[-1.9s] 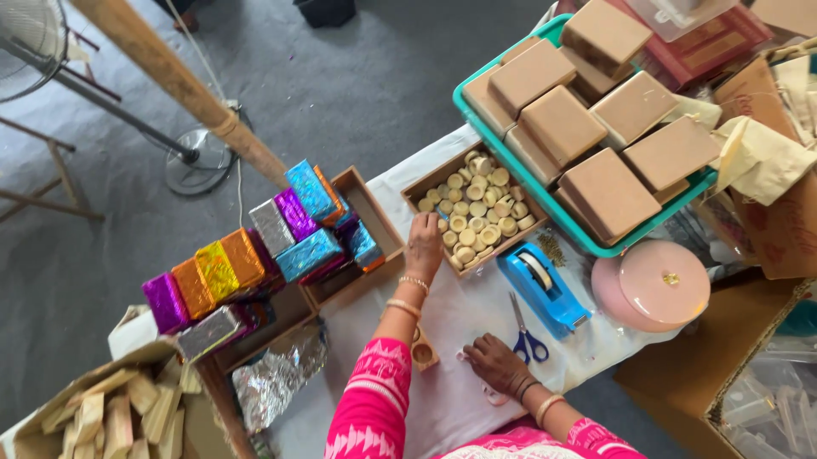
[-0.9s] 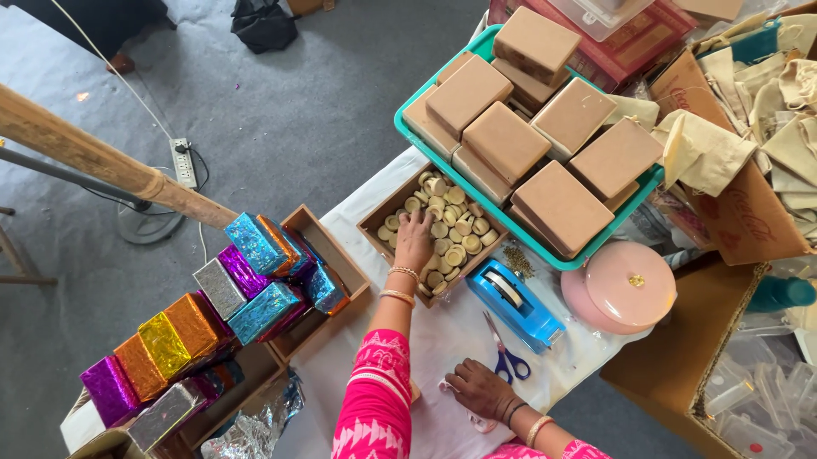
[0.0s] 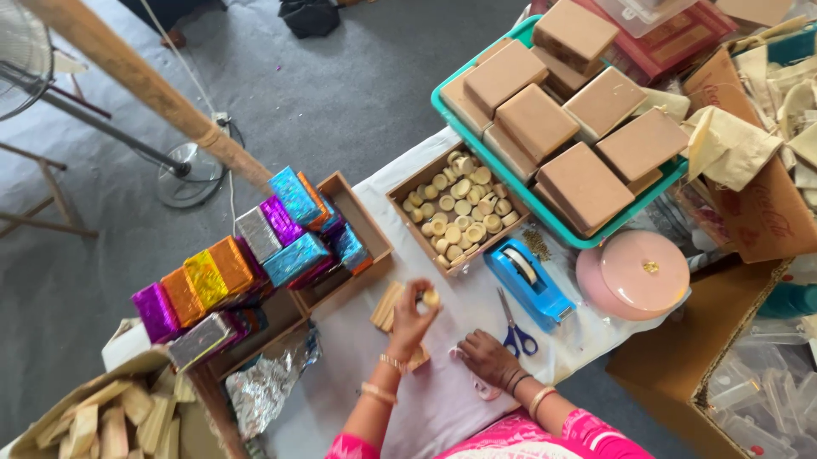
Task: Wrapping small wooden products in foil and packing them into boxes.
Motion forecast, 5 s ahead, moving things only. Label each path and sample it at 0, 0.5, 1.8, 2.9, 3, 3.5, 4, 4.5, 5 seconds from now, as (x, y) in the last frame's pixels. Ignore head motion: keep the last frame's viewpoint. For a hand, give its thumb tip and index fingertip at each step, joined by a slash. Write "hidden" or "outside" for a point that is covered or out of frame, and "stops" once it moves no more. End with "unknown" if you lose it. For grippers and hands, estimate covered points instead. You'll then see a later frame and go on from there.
small round wooden cap: (431, 297) hidden (412, 336) hidden hidden hidden hidden hidden hidden
wooden base block with two round holes: (416, 357) (416, 357) (398, 335) (403, 339) (404, 328) hidden hidden hidden hidden
pale pink cloth: (481, 381) (419, 389) (453, 348) stops
blue and silver foil sheet: (271, 380) (271, 380) (271, 380) (271, 380) (271, 380) (271, 380) (268, 371) (274, 372) (265, 364)
left hand: (441, 305)/(428, 285) (430, 382)/(400, 357) (415, 351)/(407, 339) (414, 343)/(393, 321) (419, 338)/(394, 311) (294, 369)/(279, 355) (293, 378)/(293, 373) (295, 378)/(289, 366) (266, 380)/(263, 379)
right hand: (461, 358)/(460, 351) (428, 401)/(410, 384) (443, 313)/(434, 296) (411, 317)/(413, 302) (416, 307)/(414, 288) (443, 326)/(440, 307) (436, 335)/(429, 321) (411, 360)/(404, 350) (418, 368)/(405, 352)

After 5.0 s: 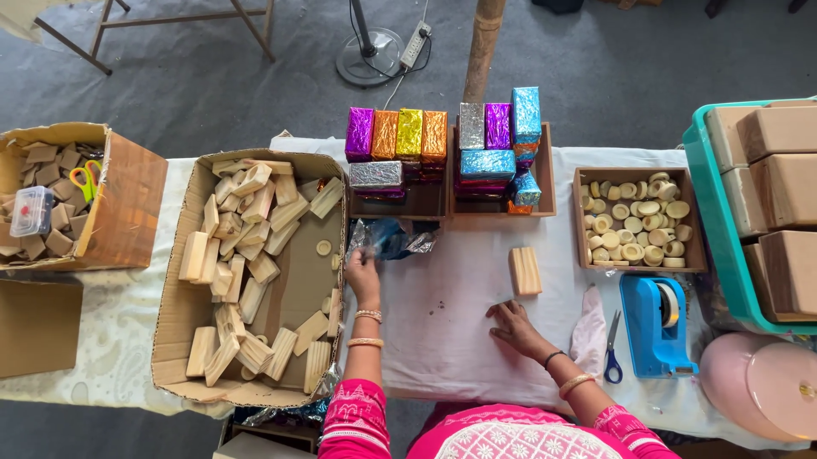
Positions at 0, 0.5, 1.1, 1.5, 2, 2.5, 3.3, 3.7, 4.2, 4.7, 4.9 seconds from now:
blue and silver foil sheet: (383, 238) (412, 267) (457, 333) (467, 320) (474, 293) (456, 295) (472, 336) (477, 311) (475, 296) (480, 302) (479, 301)
left hand: (372, 251)/(370, 249) (387, 278)/(398, 268) (454, 291)/(453, 285) (456, 272)/(452, 272) (447, 263)/(446, 258) (483, 306)/(493, 295) (454, 304)/(453, 301) (445, 279)/(441, 278) (485, 322)/(482, 294) (487, 322)/(479, 285) (486, 322)/(478, 284)
right hand: (491, 333)/(489, 313) (491, 331)/(488, 314) (516, 305)/(489, 293) (490, 303)/(492, 288) (517, 290)/(526, 286) (492, 296)/(463, 301) (504, 318)/(489, 320) (501, 305)/(505, 296) (503, 301)/(508, 299) (507, 290)/(536, 264) (513, 289)/(534, 256)

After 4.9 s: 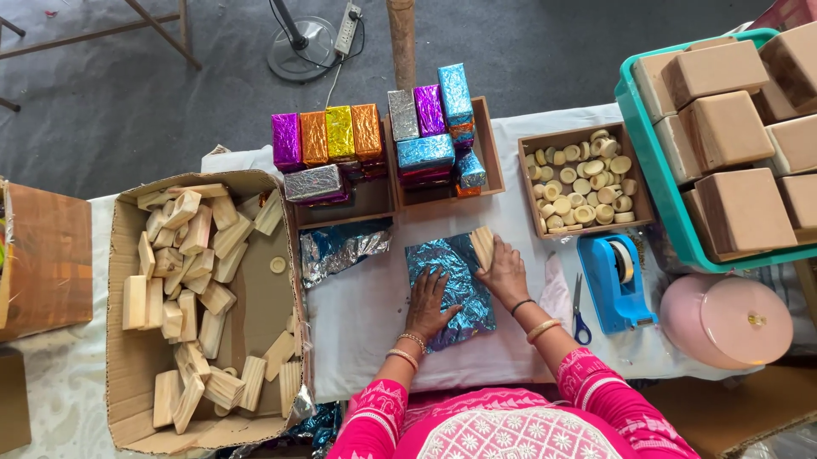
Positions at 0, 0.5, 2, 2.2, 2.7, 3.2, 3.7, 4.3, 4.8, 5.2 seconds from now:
rectangular wooden lid block: (484, 247) (490, 251) (460, 286) (459, 287) (446, 274) (447, 272) (447, 275) (449, 279) hidden hidden
left hand: (461, 307)/(447, 271) (461, 308)/(446, 271) (443, 310)/(423, 271) (442, 308)/(423, 267) (437, 297)/(427, 250) (436, 286)/(428, 257) (430, 248)/(407, 228) (424, 277)/(427, 270) (413, 286)/(423, 283) (436, 284)/(437, 269)
right hand: (482, 269)/(497, 233) (495, 272)/(505, 246) (476, 298)/(464, 275) (478, 302)/(465, 268) (462, 285)/(452, 256) (464, 285)/(453, 254) (464, 286)/(457, 265) (468, 275)/(464, 237) (469, 286)/(463, 277) (475, 288)/(462, 277)

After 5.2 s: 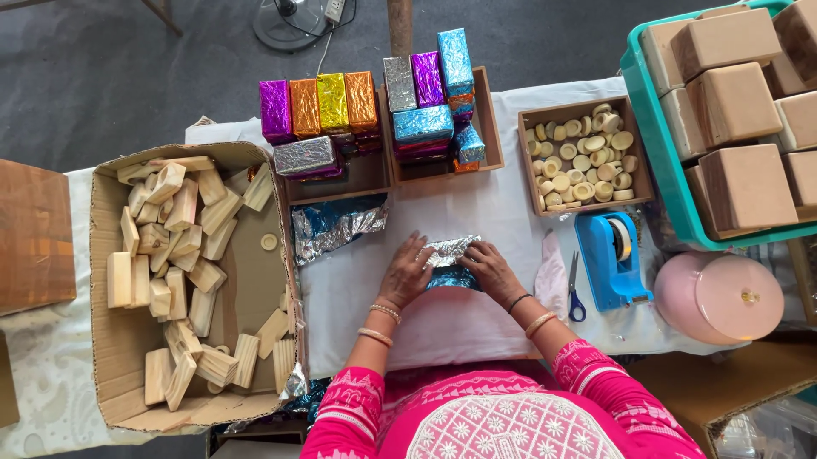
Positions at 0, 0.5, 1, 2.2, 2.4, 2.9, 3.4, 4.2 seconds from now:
blue and silver foil sheet: (449, 264) (448, 263) (447, 266) (449, 268) (447, 266) (448, 240) stops
left hand: (430, 264)/(432, 248) (426, 258)/(429, 250) (432, 271)/(440, 256) (431, 265)/(441, 250) (428, 262)/(435, 253) (435, 233)/(441, 223) (430, 248)/(447, 232) (427, 251)/(446, 233)
right hand: (470, 268)/(457, 257) (468, 267)/(457, 258) (466, 266)/(457, 257) (466, 267)/(456, 258) (467, 266)/(458, 254) (472, 245)/(459, 232) (482, 251)/(464, 227) (629, 324)/(633, 312)

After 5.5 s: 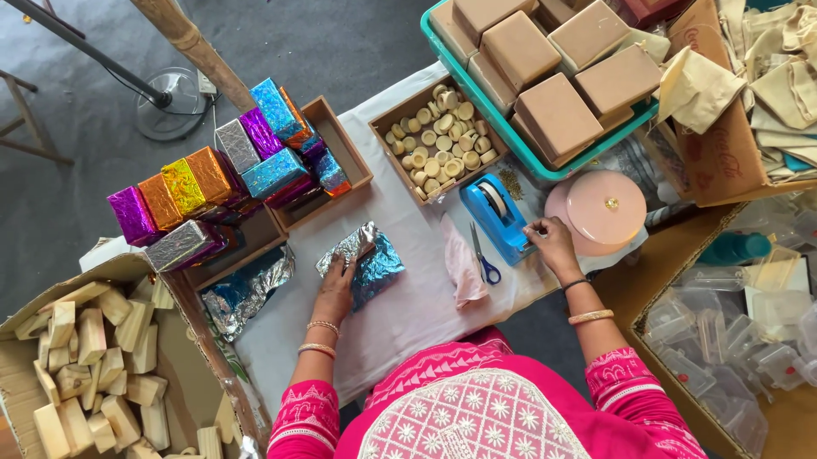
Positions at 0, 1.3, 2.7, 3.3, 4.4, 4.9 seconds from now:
blue and silver foil sheet: (363, 261) (354, 251) (356, 257) (353, 258) (356, 255) (343, 252)
small piece of clear tape: (527, 228) (526, 247) (364, 251) (357, 252) hidden hidden
left hand: (342, 284)/(353, 256) (345, 280)/(352, 254) (349, 282)/(355, 257) (349, 283)/(353, 257) (351, 283)/(351, 255) (359, 287)/(351, 256)
right hand: (525, 229)/(530, 228) (533, 243)/(539, 241) (362, 253)/(364, 251) (358, 253)/(358, 247) (398, 264)/(374, 257) (357, 238)/(357, 233)

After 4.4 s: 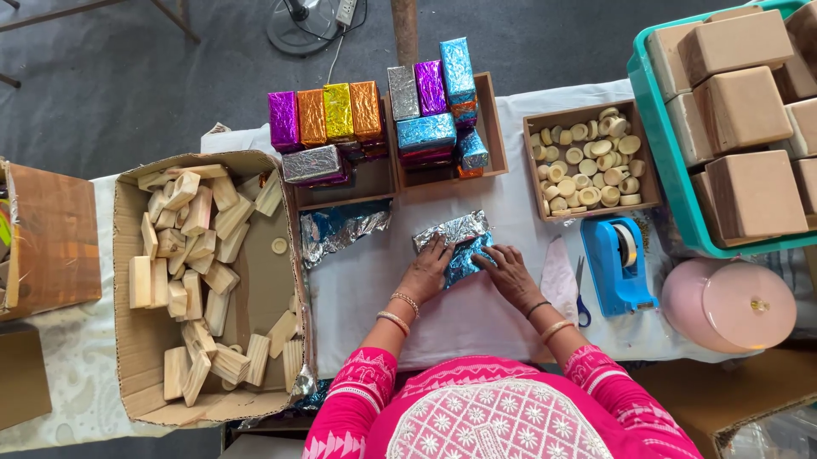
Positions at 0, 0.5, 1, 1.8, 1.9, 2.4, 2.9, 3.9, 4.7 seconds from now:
left hand: (439, 268)/(451, 241) (444, 274)/(450, 243) (428, 235)/(425, 232) (431, 238)/(431, 225) (431, 238)/(430, 224) (434, 236)/(430, 224) (432, 234)/(424, 234) (444, 254)/(448, 242) (451, 258)/(450, 229)
right hand: (492, 270)/(474, 254) (467, 229)/(469, 224) (465, 224)/(473, 222) (472, 218)/(475, 211) (474, 217)/(475, 213) (469, 227)/(467, 219) (473, 224)/(470, 219) (472, 222)/(481, 220) (479, 217)/(486, 226)

